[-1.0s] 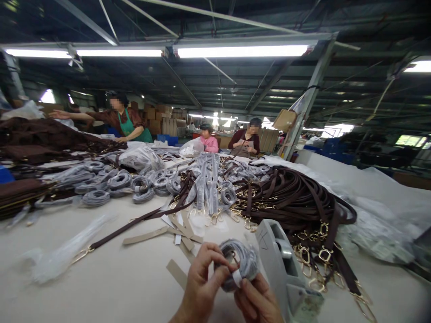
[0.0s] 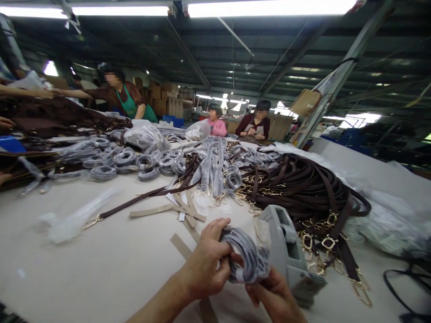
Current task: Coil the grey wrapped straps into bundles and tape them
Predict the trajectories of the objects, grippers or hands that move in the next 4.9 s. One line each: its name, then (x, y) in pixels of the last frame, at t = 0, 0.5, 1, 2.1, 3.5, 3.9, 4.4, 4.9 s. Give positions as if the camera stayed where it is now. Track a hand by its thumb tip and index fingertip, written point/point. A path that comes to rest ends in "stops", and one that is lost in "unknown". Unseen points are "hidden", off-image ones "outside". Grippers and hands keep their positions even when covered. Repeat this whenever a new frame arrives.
coiled grey wrapped strap: (244, 256) (240, 254) (245, 257) (255, 255) (230, 253) (229, 247) (225, 241) (226, 246)
left hand: (222, 264)/(239, 264) (225, 258)/(234, 266) (225, 265)/(235, 269) (256, 296)/(254, 264) (231, 249)/(223, 252) (233, 244)/(221, 247) (233, 249)/(218, 249) (234, 252)/(220, 252)

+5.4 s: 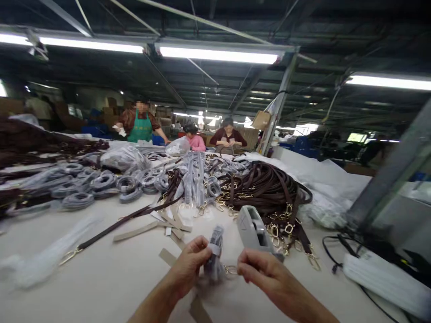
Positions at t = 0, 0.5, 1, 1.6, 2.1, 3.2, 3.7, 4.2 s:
coiled grey wrapped strap: (215, 254) (210, 248) (214, 254) (209, 241) (206, 233) (211, 240) (221, 236) (205, 255)
piece of clear tape: (235, 266) (213, 248) (214, 248) (209, 241) hidden hidden hidden hidden
left hand: (215, 248)/(208, 253) (214, 246)/(206, 251) (214, 246)/(210, 251) (212, 240)/(208, 245) (212, 248)/(209, 251) (206, 243)/(210, 248) (213, 256)/(219, 241) (174, 232)/(180, 227)
right hand: (239, 270)/(247, 284) (216, 247)/(224, 260) (216, 250)/(220, 247) (214, 240)/(221, 248) (210, 246)/(207, 242) (220, 245)/(212, 238) (215, 239)/(214, 245) (208, 259)/(217, 265)

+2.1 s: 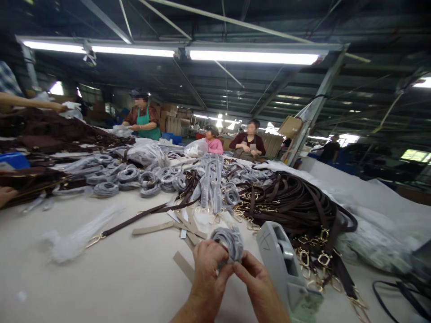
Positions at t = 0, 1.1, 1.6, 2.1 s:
coiled grey wrapped strap: (227, 246) (231, 255) (242, 252) (225, 271)
left hand: (233, 264)/(230, 268) (226, 257)/(230, 263) (231, 272)/(239, 256) (192, 237)/(197, 233)
right hand: (233, 263)/(228, 256) (243, 263)/(232, 252) (236, 254)/(234, 260) (228, 277)/(238, 286)

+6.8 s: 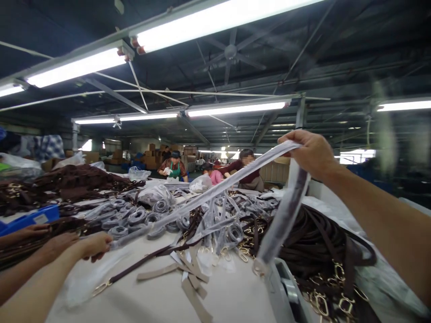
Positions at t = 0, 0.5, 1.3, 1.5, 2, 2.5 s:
grey wrapped strap with gold clasps: (226, 186) (227, 205) (233, 264) (226, 263) (255, 281) (277, 297)
left hand: (112, 248)/(110, 251) (159, 234)/(163, 231) (197, 237)/(198, 240) (191, 240)/(193, 242) (247, 278)/(251, 285) outside

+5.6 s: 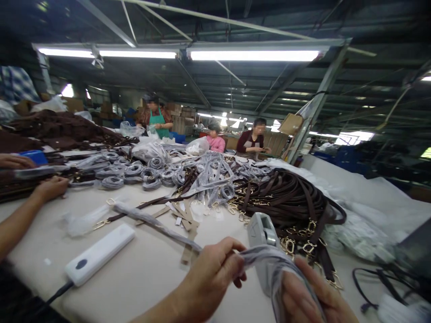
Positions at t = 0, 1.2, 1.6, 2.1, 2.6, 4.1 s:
grey wrapped strap with gold clasps: (266, 265) (256, 253) (274, 267) (267, 197) (276, 167) (248, 185)
left hand: (245, 255)/(250, 260) (231, 261)/(229, 296) (231, 236)/(234, 236) (239, 214)/(245, 219) (227, 199)/(226, 212) (245, 223)/(240, 246)
right hand: (303, 259)/(289, 296) (245, 276)/(240, 254) (291, 263)/outside (292, 184)/(291, 201) (320, 137)/(302, 144) (238, 194)/(231, 193)

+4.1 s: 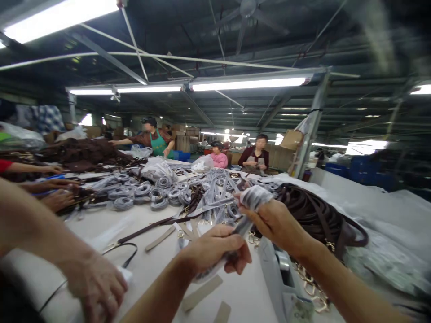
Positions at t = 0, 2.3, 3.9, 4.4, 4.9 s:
grey wrapped strap with gold clasps: (251, 205) (289, 224) (261, 312) (272, 305) (282, 306)
tan cardboard strip: (223, 313) hidden hidden outside (205, 247)
tan cardboard strip: (202, 293) (202, 293) (202, 293) (202, 293) (201, 268)
left hand: (250, 241)/(248, 265) (243, 251)/(242, 228) outside outside (208, 237)/(209, 226)
right hand: (242, 213)/(236, 212) (306, 217)/(290, 217) (264, 318)/outside (273, 300)/outside unknown

